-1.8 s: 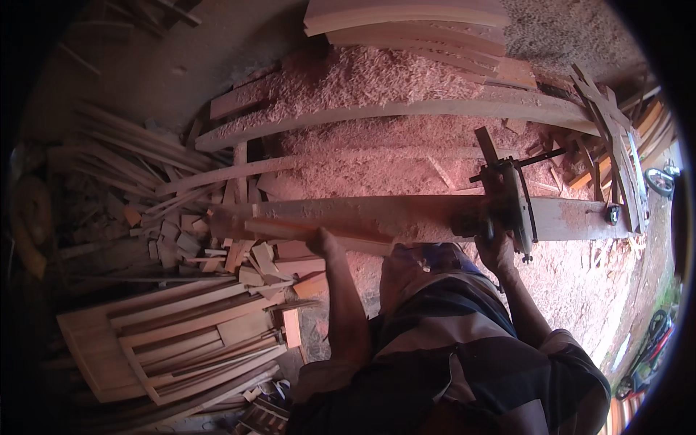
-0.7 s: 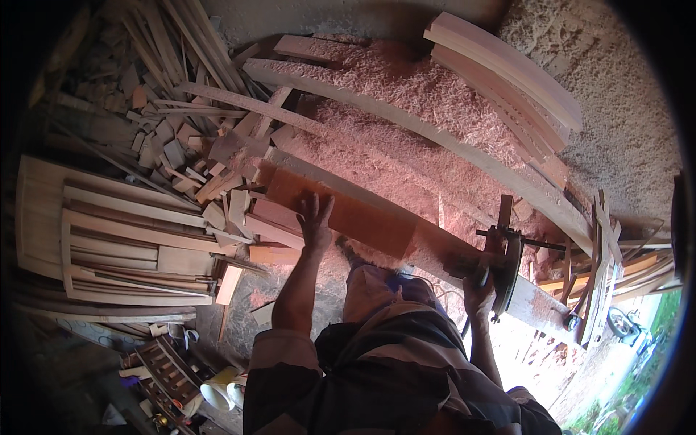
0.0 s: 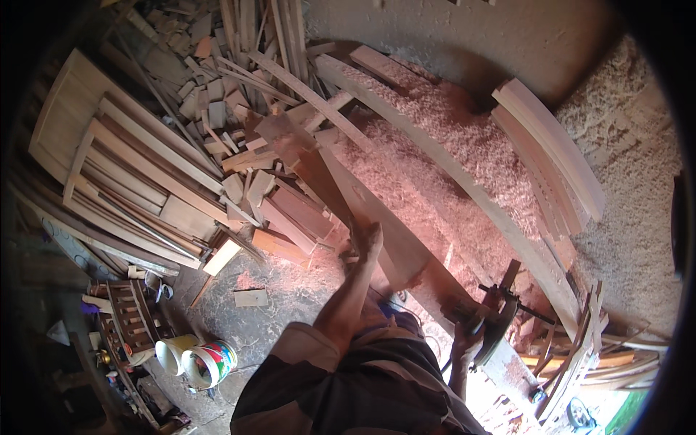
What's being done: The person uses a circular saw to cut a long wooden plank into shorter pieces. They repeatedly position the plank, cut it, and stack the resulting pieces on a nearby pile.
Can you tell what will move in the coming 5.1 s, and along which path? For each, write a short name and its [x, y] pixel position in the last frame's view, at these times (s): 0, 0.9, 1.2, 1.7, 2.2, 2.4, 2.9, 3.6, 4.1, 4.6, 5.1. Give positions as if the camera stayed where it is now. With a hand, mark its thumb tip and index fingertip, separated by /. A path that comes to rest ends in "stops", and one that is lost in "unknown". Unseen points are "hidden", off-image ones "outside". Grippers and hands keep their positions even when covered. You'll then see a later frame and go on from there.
circular saw with guide fence: [489, 319] [489, 320] [488, 315] [420, 293] [403, 285] [402, 284] [395, 276] [380, 259] [367, 244] [359, 236] [348, 223]
short reddish wooden plank: [353, 217] [341, 195] [340, 193] [342, 200] [342, 196] [340, 195] [338, 194] [330, 187] [323, 179] stops
left hand: [378, 224]/[358, 212] [349, 189]/[322, 187] [352, 186]/[325, 184] [347, 240]/[356, 201] [361, 233]/[372, 211] [361, 230]/[372, 211] [354, 236]/[371, 212] [340, 222]/[358, 196] [330, 211]/[345, 185] [324, 203]/[339, 182] [316, 200]/[331, 173]
right hand: [459, 324]/[478, 317] [458, 329]/[479, 319] [469, 330]/[481, 319] [420, 338]/[425, 312] [399, 323]/[403, 296] [398, 324]/[401, 296] [398, 316]/[397, 289] [381, 302]/[382, 275] [368, 287]/[368, 258] [359, 279]/[360, 251] [347, 263]/[350, 239]

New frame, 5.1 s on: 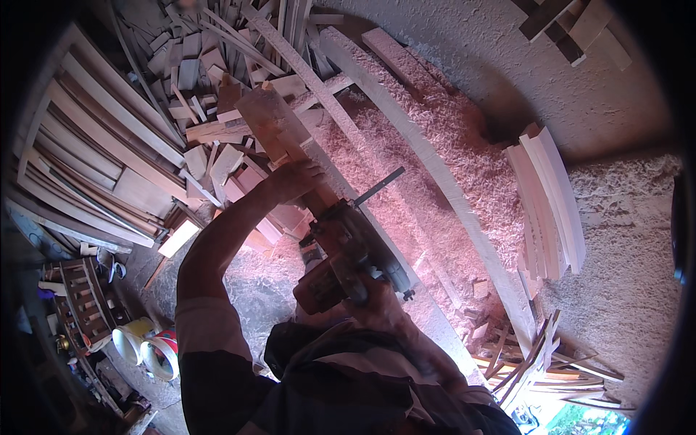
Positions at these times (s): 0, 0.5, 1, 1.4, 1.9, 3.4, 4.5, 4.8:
circular saw with guide fence: [349, 256] [344, 249] [329, 230] [317, 210] [303, 187] [279, 138] [374, 157] [470, 298]
short reddish wooden plank: [311, 184] [311, 185] [308, 180] [283, 166] stops
left hand: [301, 205]/[324, 178] [297, 203]/[323, 178] [289, 180]/[310, 158] [260, 201]/[256, 195] [247, 223]/[267, 212] [220, 179]/[239, 169] [280, 182]/[292, 167] [397, 298]/[402, 264]
right hand: [347, 302]/[350, 273] [340, 293]/[345, 265] [325, 274]/[330, 247] [309, 254]/[316, 226] [289, 230]/[297, 201] [254, 177]/[259, 156] [337, 200]/[350, 174] [437, 315]/[449, 304]

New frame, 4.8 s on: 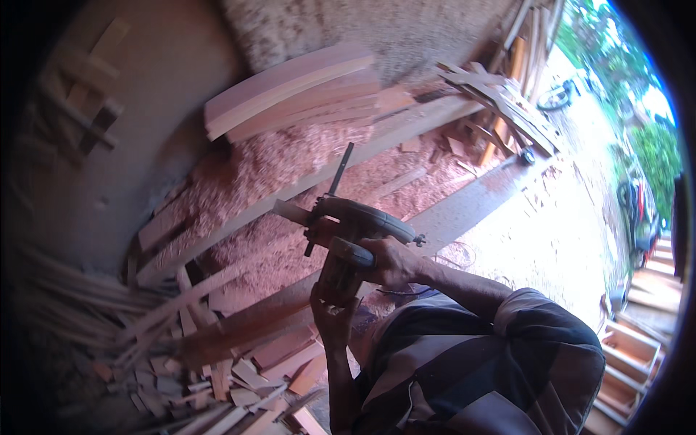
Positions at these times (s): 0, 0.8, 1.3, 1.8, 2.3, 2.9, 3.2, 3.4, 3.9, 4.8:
circular saw with guide fence: [355, 232] [472, 200] stops
short reddish wooden plank: [272, 333] [272, 333] [267, 330] [281, 346] [319, 372] [273, 361] stops
short pale pink wooden plank: [287, 85] [287, 85] [287, 85] [287, 85] [287, 85] [287, 85] [287, 85] [288, 84] [277, 187] [312, 307]
left hand: [350, 297]/[321, 283] [451, 238]/[438, 218] [262, 310]/[245, 340] [276, 347]/[264, 350] [309, 377]/[297, 389] [254, 221]/[253, 221] [274, 111]/[283, 120] [277, 82]/[282, 96] [253, 198]/[256, 193] [332, 292]/[301, 318]
right hand: [361, 276]/[356, 258] [455, 230]/[457, 214] [459, 227]/[464, 208] [462, 221]/[465, 201] [462, 212]/[464, 191] [459, 230]/[466, 210] [457, 233]/[462, 213] [455, 234]/[458, 215] [456, 234]/[459, 216] [463, 223]/[467, 203]

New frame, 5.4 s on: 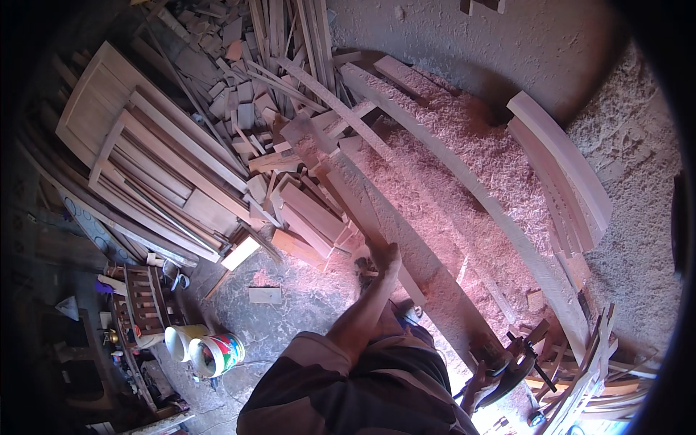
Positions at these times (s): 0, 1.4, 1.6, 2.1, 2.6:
circular saw with guide fence: [507, 366] [440, 305] [418, 297] [408, 288] [405, 285]
short pale pink wooden plank: [375, 234] [363, 207] [360, 207] [356, 198] [357, 204]
left hand: [390, 244]/[367, 231] [361, 242]/[366, 201] [368, 257]/[381, 213] [371, 246]/[385, 214] [367, 234]/[384, 215]
right hand: [483, 363]/[502, 359] [433, 351]/[444, 325] [415, 339]/[421, 311] [401, 324]/[407, 297] [400, 322]/[406, 297]

